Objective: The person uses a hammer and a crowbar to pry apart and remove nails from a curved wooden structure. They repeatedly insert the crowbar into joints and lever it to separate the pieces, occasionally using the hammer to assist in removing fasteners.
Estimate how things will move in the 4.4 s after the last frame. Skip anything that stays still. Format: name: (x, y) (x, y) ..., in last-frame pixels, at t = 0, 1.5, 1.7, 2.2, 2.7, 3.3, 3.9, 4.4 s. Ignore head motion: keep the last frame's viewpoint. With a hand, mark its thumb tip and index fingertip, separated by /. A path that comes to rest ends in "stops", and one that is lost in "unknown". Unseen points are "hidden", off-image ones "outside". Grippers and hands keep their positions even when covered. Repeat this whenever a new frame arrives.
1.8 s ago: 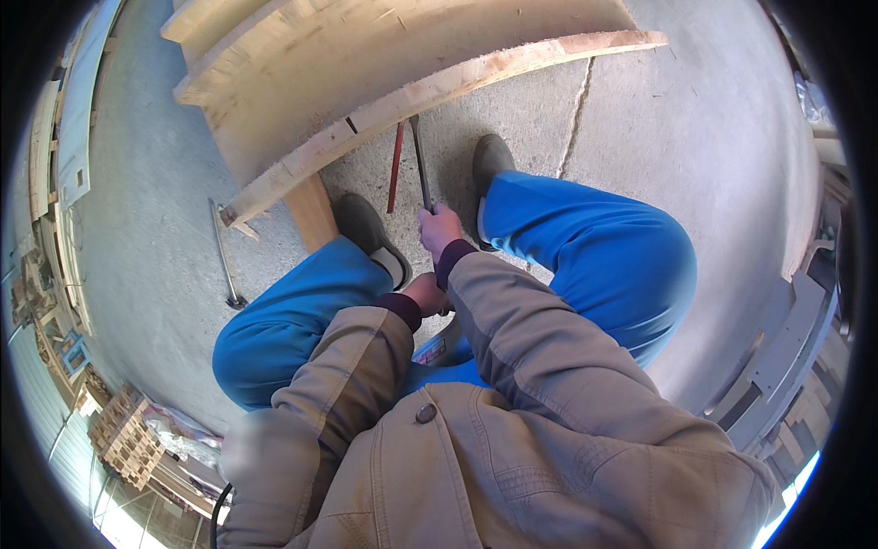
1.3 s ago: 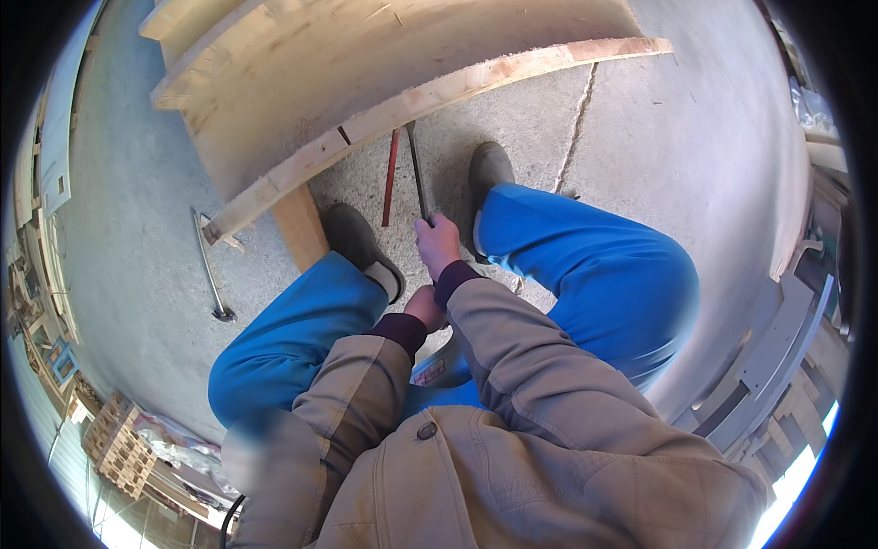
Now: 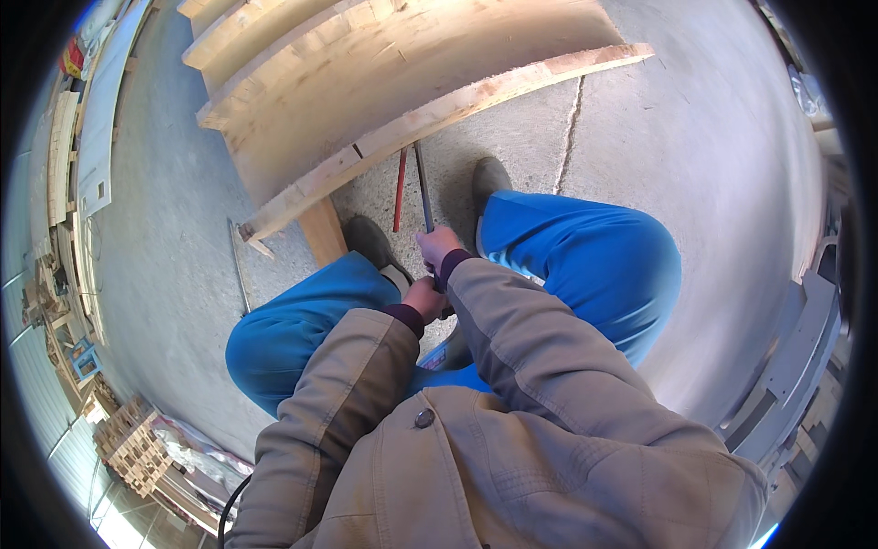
short red pry bar: (399, 188) (399, 188) (399, 188) (399, 188) (399, 188) (399, 188) (416, 182) (451, 194)
left hand: (451, 297)/(443, 295) (439, 284)/(440, 284) (447, 295)/(444, 290) (451, 304)/(437, 291) (447, 294)/(437, 290) (444, 285)/(440, 286) (445, 291)/(439, 291) (440, 278)/(438, 280)
right hand: (416, 235)/(422, 241) (404, 212)/(408, 216) (408, 218)/(413, 227) (421, 220)/(425, 230) (427, 209)/(424, 224) (414, 207)/(425, 202) (409, 199)/(421, 201) (453, 205)/(452, 206)

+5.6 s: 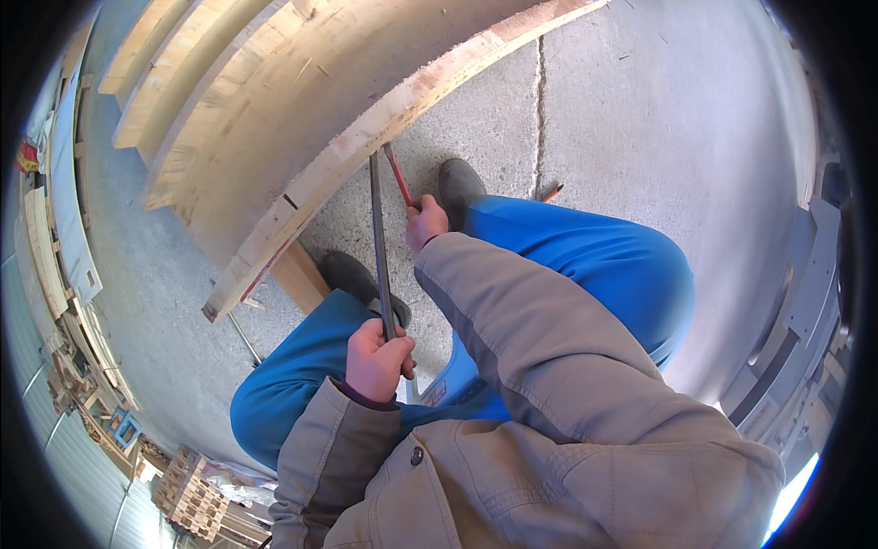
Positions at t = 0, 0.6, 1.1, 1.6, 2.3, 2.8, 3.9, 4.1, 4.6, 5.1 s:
long dark steel crowbar: (380, 261) (381, 254) (382, 252) (393, 254) (407, 242) (449, 230) (468, 211) (474, 204) (466, 203) (460, 198)
short red pry bar: (403, 187) (426, 136) (426, 130) (427, 130) (432, 147) stops
left hand: (405, 340)/(406, 338) (410, 344)/(405, 339) (413, 345)/(406, 340) (420, 326)/(417, 329) (431, 318)/(438, 311) (462, 327)/(470, 314) (497, 276)/(502, 267) (501, 273)/(505, 263) (495, 268)/(498, 256) (485, 266)/(486, 255)
right hand: (409, 207)/(412, 205) (425, 148)/(425, 150) (427, 145)/(427, 147) (432, 151)/(441, 149) (382, 256)/(391, 271) (418, 260)/(431, 263) (451, 233)/(451, 233) (457, 230)/(456, 229) (448, 228)/(449, 226) (460, 231)/(459, 225)

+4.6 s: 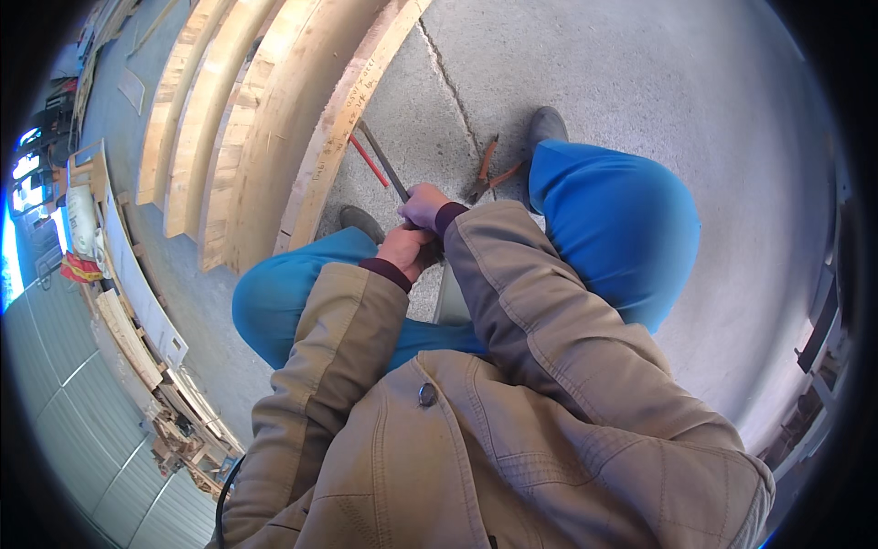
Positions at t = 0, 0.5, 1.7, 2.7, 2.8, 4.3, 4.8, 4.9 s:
long dark steel crowbar: (399, 187) (404, 184) (396, 187) (375, 175) (375, 173) (400, 164) (385, 157) (385, 156)
short red pry bar: (368, 159) (368, 159) (368, 159) (368, 159) (368, 159) (383, 152) stops
left hand: (433, 229)/(439, 219) (440, 231)/(442, 222) (402, 202)/(414, 207) (368, 183)/(387, 187) (372, 182)/(390, 189) (406, 170)/(404, 170) (400, 163)/(399, 166) (400, 160)/(399, 164)
right hand: (400, 211)/(405, 210) (416, 210)/(418, 206) (395, 208)/(405, 227) (361, 187)/(385, 205) (364, 187)/(389, 205) (419, 207)/(429, 215) (402, 198)/(415, 206) (404, 197)/(416, 206)

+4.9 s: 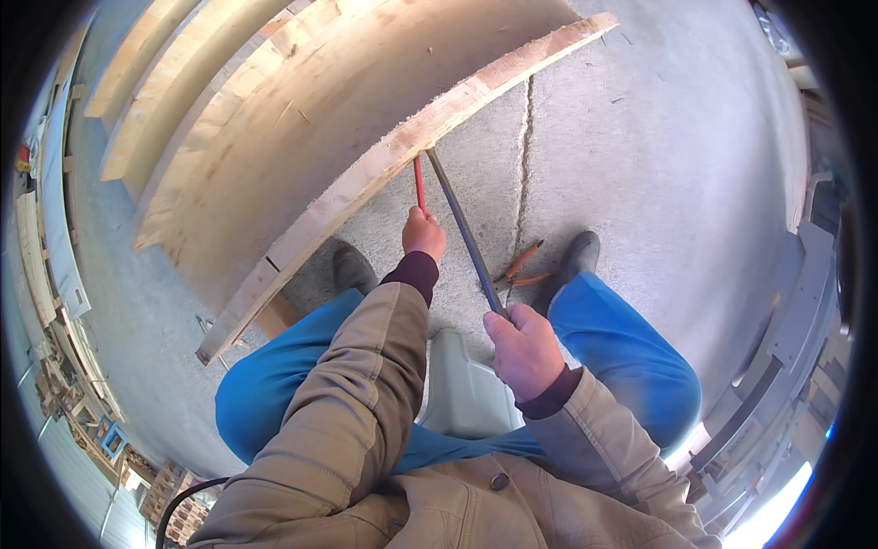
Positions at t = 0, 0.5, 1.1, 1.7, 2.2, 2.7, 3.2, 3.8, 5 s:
long dark steel crowbar: (473, 250) (470, 243) (481, 224) (501, 222) (509, 221) (508, 222) (497, 220) (493, 219) (447, 217)
short red pry bar: (420, 192) (414, 180) (406, 176) (411, 178) (420, 190) (437, 173) (431, 172) (435, 176) (442, 182)
left hand: (431, 215)/(426, 217) (424, 202)/(422, 206) (408, 188)/(414, 207) (415, 192)/(423, 207) (425, 202)/(431, 215) (442, 189)/(443, 205) (433, 190)/(434, 204) (441, 194)/(444, 204) (439, 241)/(421, 230)
right hand: (487, 317)/(493, 328) (488, 316)/(498, 322) (491, 293)/(499, 303) (516, 288)/(519, 297) (526, 288)/(526, 292) (525, 288)/(526, 292) (512, 288)/(518, 291) (508, 289)/(510, 297) (443, 275)/(436, 292)

